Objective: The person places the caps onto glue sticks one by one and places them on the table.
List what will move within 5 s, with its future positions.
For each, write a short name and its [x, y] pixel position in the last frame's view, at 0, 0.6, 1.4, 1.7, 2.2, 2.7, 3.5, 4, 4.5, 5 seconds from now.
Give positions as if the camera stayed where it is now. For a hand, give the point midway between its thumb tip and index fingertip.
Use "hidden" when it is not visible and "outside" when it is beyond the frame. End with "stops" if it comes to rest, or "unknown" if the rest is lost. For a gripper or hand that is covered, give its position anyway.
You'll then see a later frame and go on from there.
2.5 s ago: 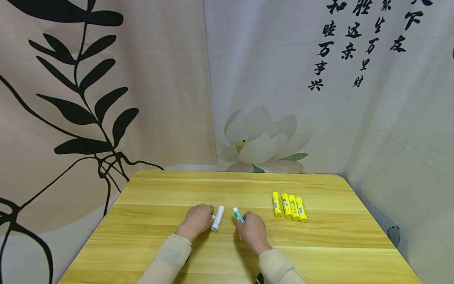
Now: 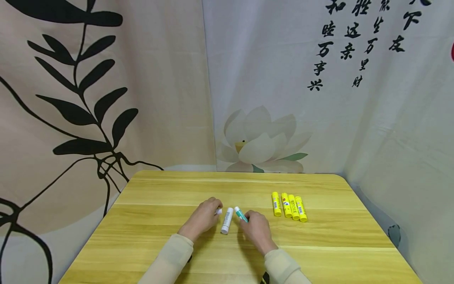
white glue stick cap: [219, 211] [223, 206] [223, 206] [225, 205] [227, 207] [228, 209] [230, 211] stops
left hand: [218, 212] [221, 206] [224, 207] [224, 205] [225, 207] [226, 209] [228, 211] stops

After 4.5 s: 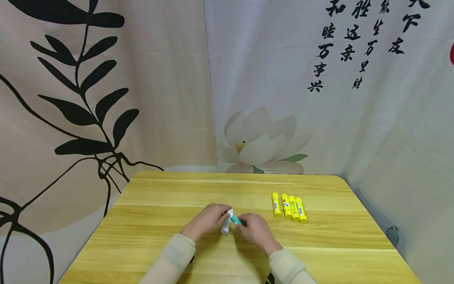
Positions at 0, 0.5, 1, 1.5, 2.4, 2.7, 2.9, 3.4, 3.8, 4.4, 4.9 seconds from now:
teal and white glue stick: [236, 220] [237, 219] [241, 217] [245, 214] [259, 209] [265, 207] [273, 204] [298, 199] [312, 203] [311, 209] [308, 209]
white glue stick cap: [231, 212] [231, 212] [236, 210] [240, 207] [254, 202] [261, 199] [269, 197] [294, 191] [309, 195] [308, 203] [305, 204]
left hand: [228, 213] [228, 215] [226, 215] [223, 215] [217, 215] [215, 216] stops
right hand: [233, 224] [234, 224] [239, 221] [243, 218] [256, 213] [262, 210] [270, 208] [296, 202] [311, 207] [310, 216] [308, 215]

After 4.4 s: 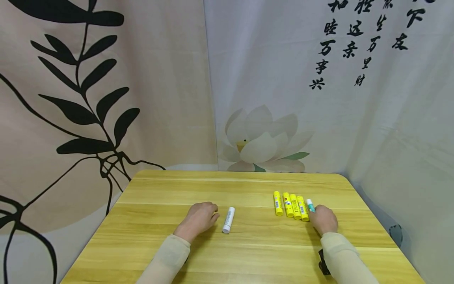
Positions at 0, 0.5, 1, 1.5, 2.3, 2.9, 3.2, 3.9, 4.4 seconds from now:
right hand: [311, 215] [310, 214] [311, 215] [312, 212] [312, 208] [308, 204] [302, 202] [284, 200] [273, 204]

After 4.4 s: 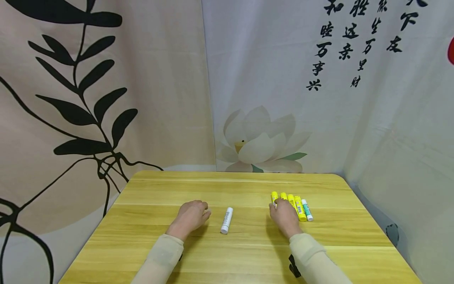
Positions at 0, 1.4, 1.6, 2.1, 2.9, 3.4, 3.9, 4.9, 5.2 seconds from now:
white glue stick: [227, 221] [227, 221] [227, 221] [227, 221] [226, 220] [227, 219] [231, 217] [236, 215] [236, 215]
right hand: [271, 204] [244, 214] [240, 216] [231, 222] [223, 225] [224, 226] [232, 225] [238, 223] [238, 223]

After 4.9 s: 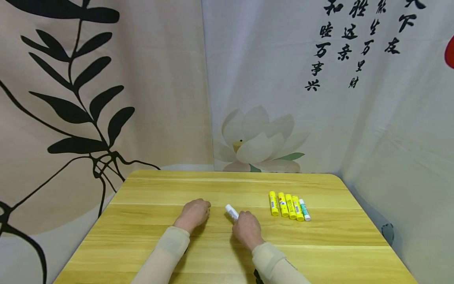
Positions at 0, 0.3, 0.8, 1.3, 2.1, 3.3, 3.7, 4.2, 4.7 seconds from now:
white glue stick: [234, 215] [234, 215] [233, 214] [233, 215] [230, 212] [228, 215] [232, 213] [242, 209] [253, 208]
clear plastic cap: [208, 211] [207, 210] [210, 207] [214, 203] [220, 203] [224, 207] [227, 205] [238, 201] [249, 200]
left hand: [205, 211] [204, 211] [208, 205] [213, 201] [218, 199] [222, 203] [222, 206] [219, 209] [216, 211]
right hand: [236, 223] [236, 223] [234, 221] [234, 222] [231, 218] [226, 222] [230, 221] [240, 216] [249, 217]

